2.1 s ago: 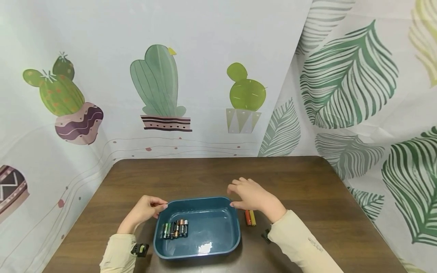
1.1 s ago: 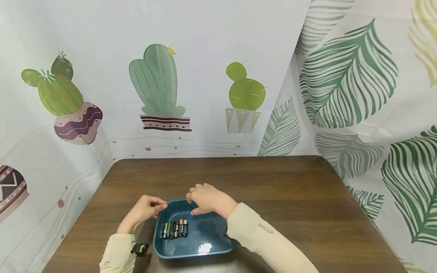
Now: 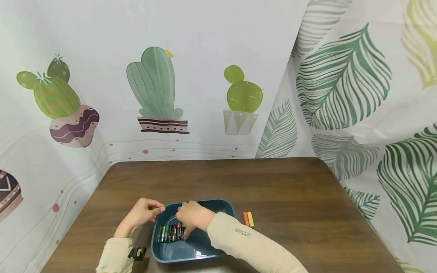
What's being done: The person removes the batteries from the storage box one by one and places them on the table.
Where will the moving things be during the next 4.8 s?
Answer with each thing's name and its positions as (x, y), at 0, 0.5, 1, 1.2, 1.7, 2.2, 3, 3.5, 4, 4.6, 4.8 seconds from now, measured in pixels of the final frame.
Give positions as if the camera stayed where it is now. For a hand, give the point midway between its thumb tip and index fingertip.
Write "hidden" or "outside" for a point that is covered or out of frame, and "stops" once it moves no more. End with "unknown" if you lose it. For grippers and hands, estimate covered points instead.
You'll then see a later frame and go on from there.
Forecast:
black battery with white top: (183, 231) (183, 231) (182, 231) (183, 230) (187, 227) (191, 225) (204, 205) (216, 198) (229, 197) (247, 204) (252, 210)
right hand: (183, 232) (182, 235) (182, 234) (184, 234) (187, 230) (188, 227) (205, 208) (217, 201) (230, 199) (249, 206) (255, 211)

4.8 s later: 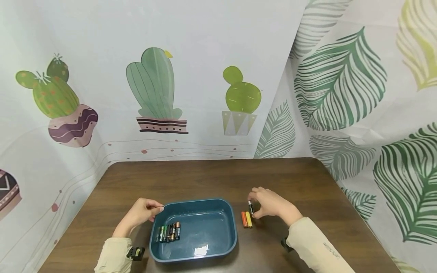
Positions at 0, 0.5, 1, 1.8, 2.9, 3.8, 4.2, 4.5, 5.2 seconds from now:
black battery with white top: (251, 209) (253, 217) stops
right hand: (253, 210) (255, 220) (254, 221) (255, 221) (215, 196) (180, 219) (177, 231) (178, 234) (177, 236)

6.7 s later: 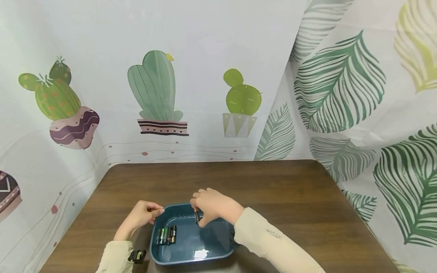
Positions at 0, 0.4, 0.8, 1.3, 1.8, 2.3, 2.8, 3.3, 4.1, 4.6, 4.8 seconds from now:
black battery with copper top: (197, 216) (217, 213) (230, 208) (249, 210) (258, 219) stops
right hand: (200, 220) (219, 217) (232, 212) (251, 212) (260, 221) (259, 223) (260, 223) (251, 211) (208, 203) (185, 213) (178, 221)

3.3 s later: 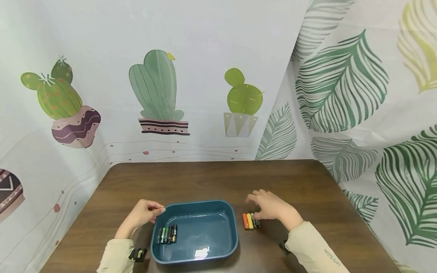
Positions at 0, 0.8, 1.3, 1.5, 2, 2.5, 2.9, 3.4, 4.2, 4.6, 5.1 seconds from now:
black and gold battery: (175, 234) (175, 234) (175, 234) (175, 234) (175, 234) (174, 234) (174, 234) (175, 233) (181, 228) (186, 222) (196, 215)
right hand: (252, 211) (209, 202) (186, 212) (179, 221) (172, 234) (173, 235) (173, 236) (175, 236) (180, 231) (184, 225) (196, 218)

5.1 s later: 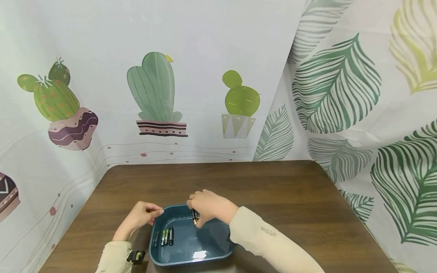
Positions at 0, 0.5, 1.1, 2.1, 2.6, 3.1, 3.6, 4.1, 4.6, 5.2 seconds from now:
black and gold battery: (195, 216) (209, 211) (226, 205) (257, 210) (262, 218) stops
right hand: (195, 219) (209, 213) (226, 208) (258, 213) (263, 221) (262, 222) (262, 221) (242, 204) (209, 201) (180, 216)

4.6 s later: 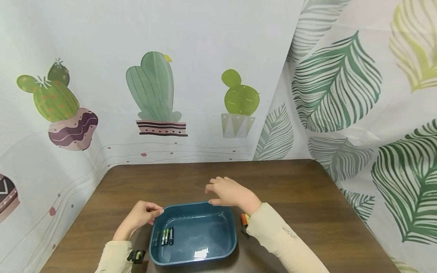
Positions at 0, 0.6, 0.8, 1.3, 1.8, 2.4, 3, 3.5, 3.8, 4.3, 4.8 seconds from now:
dark blue-black battery: (171, 236) (171, 236) (171, 236) (171, 236) (171, 237) (170, 237) (174, 234) (179, 229) (185, 225) (196, 216) (213, 208)
right hand: (209, 200) (179, 216) (176, 222) (171, 233) (171, 236) (170, 237) (173, 235) (177, 231) (182, 227) (195, 219) (213, 210)

